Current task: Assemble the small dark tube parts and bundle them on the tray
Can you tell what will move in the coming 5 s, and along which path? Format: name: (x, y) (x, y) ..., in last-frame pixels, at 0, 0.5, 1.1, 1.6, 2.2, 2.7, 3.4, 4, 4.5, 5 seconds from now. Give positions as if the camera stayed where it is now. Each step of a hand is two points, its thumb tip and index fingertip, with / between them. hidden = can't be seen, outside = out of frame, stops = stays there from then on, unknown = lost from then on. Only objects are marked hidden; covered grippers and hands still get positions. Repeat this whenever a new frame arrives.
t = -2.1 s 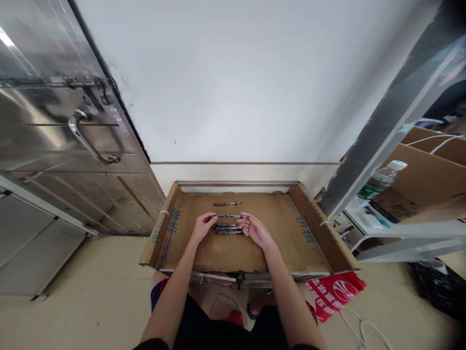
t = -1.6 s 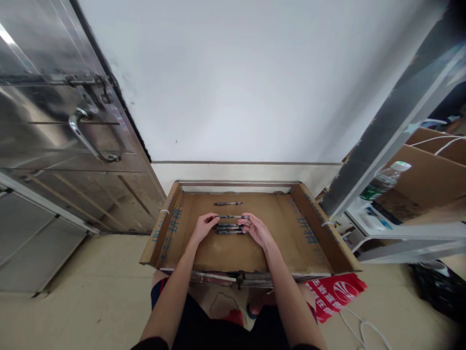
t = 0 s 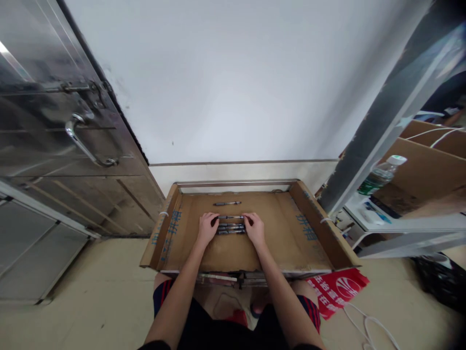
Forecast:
dark pen: (227, 203) (227, 203) (227, 203) (230, 208) (232, 213) stops
left hand: (218, 219)/(221, 216) (217, 219)/(221, 219) (217, 213)/(217, 205) (214, 214)/(218, 210) (219, 215)/(220, 215) (219, 215)/(220, 215) (220, 215)/(221, 219) (221, 216)/(219, 224) (220, 216)/(220, 216) (220, 216)/(220, 213)
right hand: (246, 217)/(242, 215) (246, 217)/(242, 216) (243, 210)/(242, 203) (247, 212)/(241, 207) (247, 212)/(244, 210) (247, 213)/(246, 213) stops

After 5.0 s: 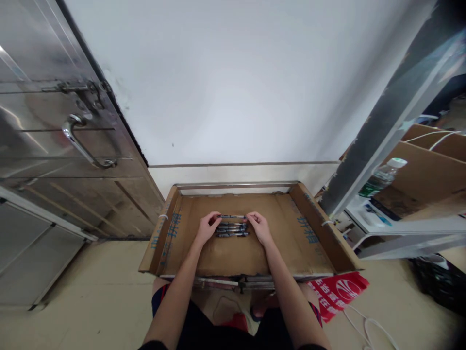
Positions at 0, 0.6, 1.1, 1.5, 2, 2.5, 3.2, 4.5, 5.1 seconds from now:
dark pen: (232, 216) (232, 216) (233, 217) (232, 216) (228, 214) (225, 215) (218, 213) (215, 218) (215, 216)
left hand: (220, 218)/(221, 216) (221, 219)/(221, 216) (220, 219)/(222, 222) (220, 218)/(221, 219) (216, 216)/(216, 214) (216, 217)/(217, 215) (212, 214)/(212, 212) (215, 214)/(217, 219) (215, 215)/(217, 216)

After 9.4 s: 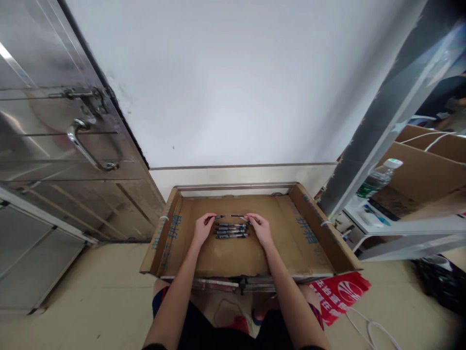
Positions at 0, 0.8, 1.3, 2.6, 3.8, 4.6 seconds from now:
dark pen: (219, 216) (218, 215) (221, 217) (224, 216) (224, 218) (230, 221)

